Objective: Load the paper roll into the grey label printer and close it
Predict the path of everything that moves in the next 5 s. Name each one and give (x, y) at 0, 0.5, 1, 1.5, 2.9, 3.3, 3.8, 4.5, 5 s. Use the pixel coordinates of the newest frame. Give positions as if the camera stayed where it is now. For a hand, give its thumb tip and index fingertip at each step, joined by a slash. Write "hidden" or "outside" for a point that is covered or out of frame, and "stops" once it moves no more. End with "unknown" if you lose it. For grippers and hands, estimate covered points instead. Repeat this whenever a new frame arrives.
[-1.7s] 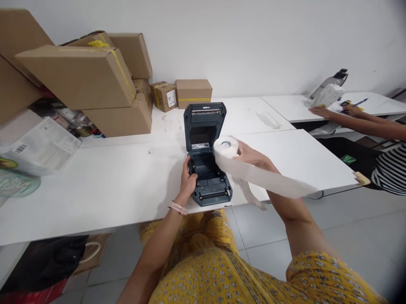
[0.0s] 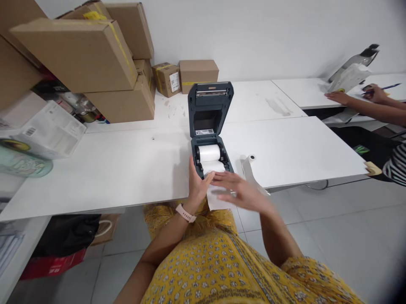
grey label printer: (210, 150) (211, 152) (213, 157) (213, 159) (213, 158) (213, 159) (217, 154) (210, 151) (210, 149)
right hand: (217, 192)/(208, 177) (238, 89)/(221, 91) (231, 175)/(221, 166) (232, 180)/(220, 169) (215, 175)/(215, 169) (234, 178)/(233, 162) (244, 155)/(239, 131) (217, 110)/(216, 93) (207, 162)/(197, 146)

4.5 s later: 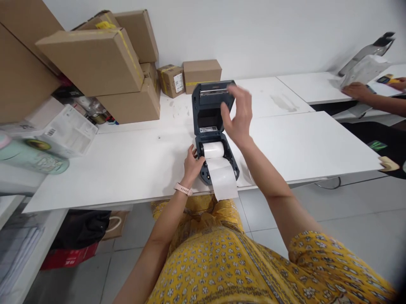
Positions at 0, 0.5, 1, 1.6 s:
large white paper roll: (213, 150) (212, 151) (238, 138) (239, 144)
right hand: (220, 106)/(218, 90) (211, 158)/(201, 143) (236, 147)/(230, 116) (242, 141)/(240, 129)

